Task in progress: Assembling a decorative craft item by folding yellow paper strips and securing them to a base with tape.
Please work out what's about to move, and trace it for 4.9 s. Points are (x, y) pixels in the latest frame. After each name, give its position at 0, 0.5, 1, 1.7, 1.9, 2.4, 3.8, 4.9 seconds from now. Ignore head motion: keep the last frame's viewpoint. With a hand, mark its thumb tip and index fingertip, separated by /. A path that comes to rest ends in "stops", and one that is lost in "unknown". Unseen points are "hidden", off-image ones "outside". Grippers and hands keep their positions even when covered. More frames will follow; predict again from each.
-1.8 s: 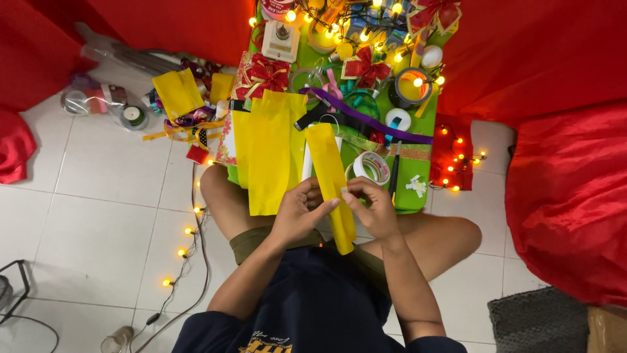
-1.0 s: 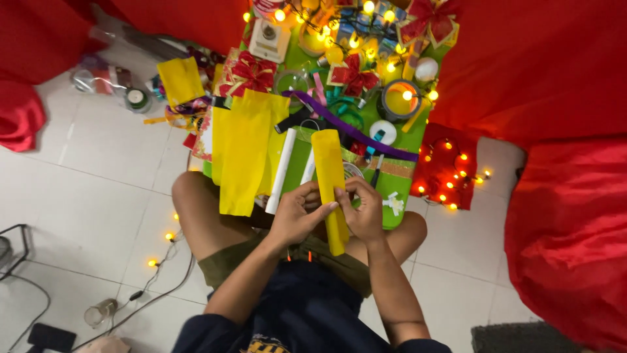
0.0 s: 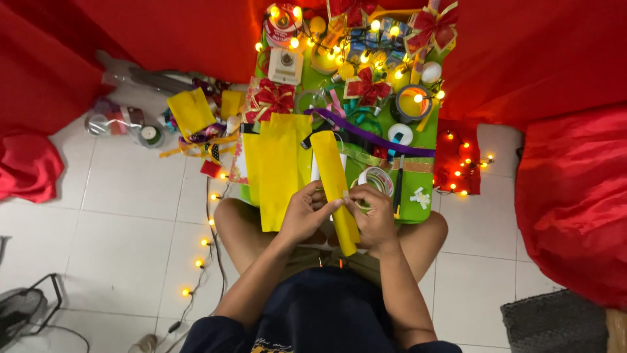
small white tape backing piece: hidden (346, 198) (352, 200) (364, 203) (363, 203) (361, 199) hidden (359, 202)
left hand: (341, 204)/(338, 188) (339, 205)/(337, 185) (342, 208)/(339, 187) (356, 214)/(353, 192) (354, 216)/(350, 194) (353, 221)/(348, 197) (353, 223)/(348, 198) (348, 217)/(343, 194)
right hand: (344, 198)/(344, 200) (353, 203)/(353, 196) (359, 204)/(359, 199) (363, 213)/(366, 205) (362, 213)/(364, 204) (360, 213)/(360, 204) (365, 208)/(360, 206) (366, 208)/(361, 206)

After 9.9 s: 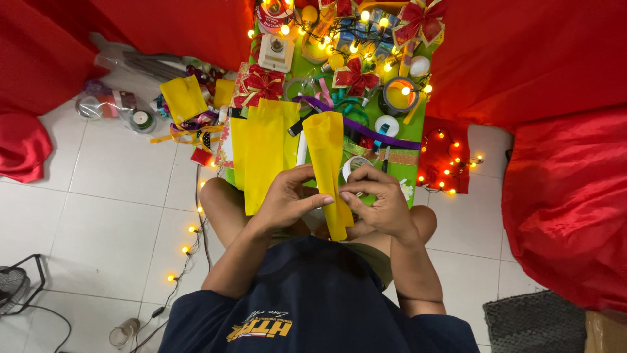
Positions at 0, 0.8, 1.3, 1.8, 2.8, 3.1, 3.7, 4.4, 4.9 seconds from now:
yellow paper strip: (328, 176) (331, 173) (329, 168) (326, 166) (311, 163) (316, 165) (312, 168) (307, 165) (303, 163)
small white tape backing piece: hidden (352, 184) (411, 171) (410, 190) hidden hidden hidden hidden hidden
left hand: (332, 201)/(333, 178) (334, 199)/(335, 177) (332, 195)/(331, 175) (331, 193)/(330, 172) (318, 173)/(314, 158) (322, 182)/(316, 162) (318, 179)/(312, 157) stops
right hand: (342, 191)/(337, 190) (354, 178)/(352, 180) (416, 174)/(417, 174) (415, 195)/(416, 197) (335, 209)/(335, 185) (336, 209)/(333, 189) (343, 206)/(336, 193) (340, 202)/(342, 189) (341, 199)/(334, 194)

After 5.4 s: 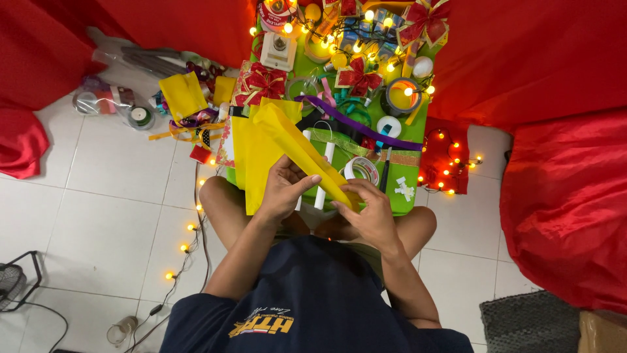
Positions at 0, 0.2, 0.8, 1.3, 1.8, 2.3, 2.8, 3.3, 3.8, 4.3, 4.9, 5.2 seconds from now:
yellow paper strip: (307, 159) (307, 159) (306, 159) (310, 161) (305, 164) (274, 170) (269, 172) (294, 198) (313, 190) (317, 191) (320, 210) (303, 210)
left hand: (322, 178)/(313, 156) (324, 176)/(314, 156) (324, 179)/(314, 157) (328, 183)/(315, 161) (322, 189)/(313, 162) (303, 175)/(297, 161) (280, 171)/(291, 163) (291, 188)/(306, 177) (299, 168)/(291, 165) (302, 161)/(299, 162) (318, 193)/(320, 182) (297, 187)/(299, 180)
right hand: (335, 203)/(341, 186) (335, 203)/(343, 188) (334, 207)/(344, 195) (325, 216)/(339, 178) (324, 205)/(327, 185) (309, 192)/(307, 183) (302, 191)/(296, 184) (303, 221)/(300, 198) (317, 214)/(320, 194) (321, 213)/(327, 195) (319, 231)/(322, 213) (306, 233)/(307, 216)

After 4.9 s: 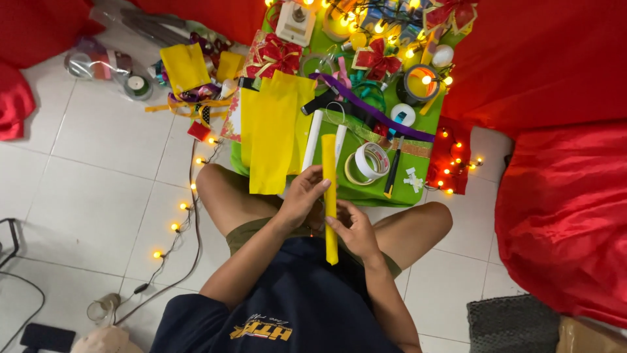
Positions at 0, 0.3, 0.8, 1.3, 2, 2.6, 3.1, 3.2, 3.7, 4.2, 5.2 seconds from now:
yellow paper strip: (330, 199) (311, 198) (300, 170) (288, 126) (288, 129) (324, 170) (354, 193) (353, 190) (353, 175) (350, 177) (347, 184)
left hand: (329, 181)/(332, 170) (308, 174)/(310, 166) (302, 173)/(306, 168) (291, 122)/(283, 118) (293, 132)/(283, 122) (327, 189)/(322, 169) (349, 218)/(347, 196) (347, 212)/(351, 190) (342, 197)/(346, 176) stops
right hand: (327, 221)/(330, 203) (313, 222)/(314, 205) (300, 210)/(306, 186) (343, 214)/(343, 203) (330, 216)/(331, 204) (344, 193)/(343, 180) (369, 176)/(378, 155) (369, 176)/(379, 153) (363, 175)/(372, 158) (363, 175)/(377, 154) (376, 176)/(378, 165)

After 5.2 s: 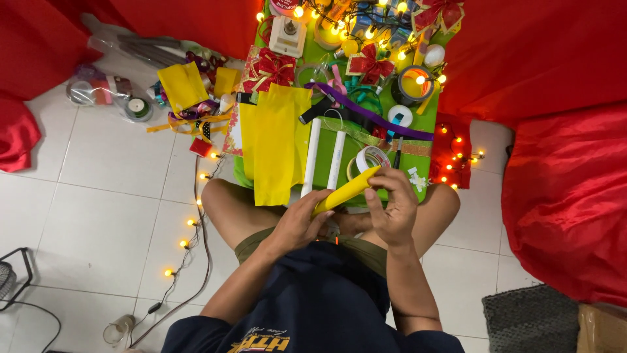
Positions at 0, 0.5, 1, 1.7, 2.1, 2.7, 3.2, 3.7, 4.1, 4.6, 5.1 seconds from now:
yellow paper strip: (339, 196) (338, 202) (333, 203) (325, 240) (327, 229) (327, 235) (325, 225) (323, 216) (317, 202) (314, 201) (277, 139)
left hand: (331, 212)/(336, 191) (333, 215)/(338, 194) (327, 216)/(336, 196) (319, 244)/(338, 239) (325, 230)/(343, 227) (319, 238)/(340, 231) (320, 230)/(339, 220) (325, 231)/(337, 211) (317, 206)/(328, 192) (316, 205)/(326, 192) (264, 135)/(266, 126)
right hand: (367, 187)/(369, 176) (373, 189)/(374, 184) (356, 199)/(362, 188) (364, 236)/(372, 233) (379, 214)/(374, 215) (368, 231)/(376, 232) (364, 223)/(372, 211) (365, 215)/(373, 202) (361, 206)/(375, 198) (360, 205)/(368, 203) (341, 210)/(345, 193)

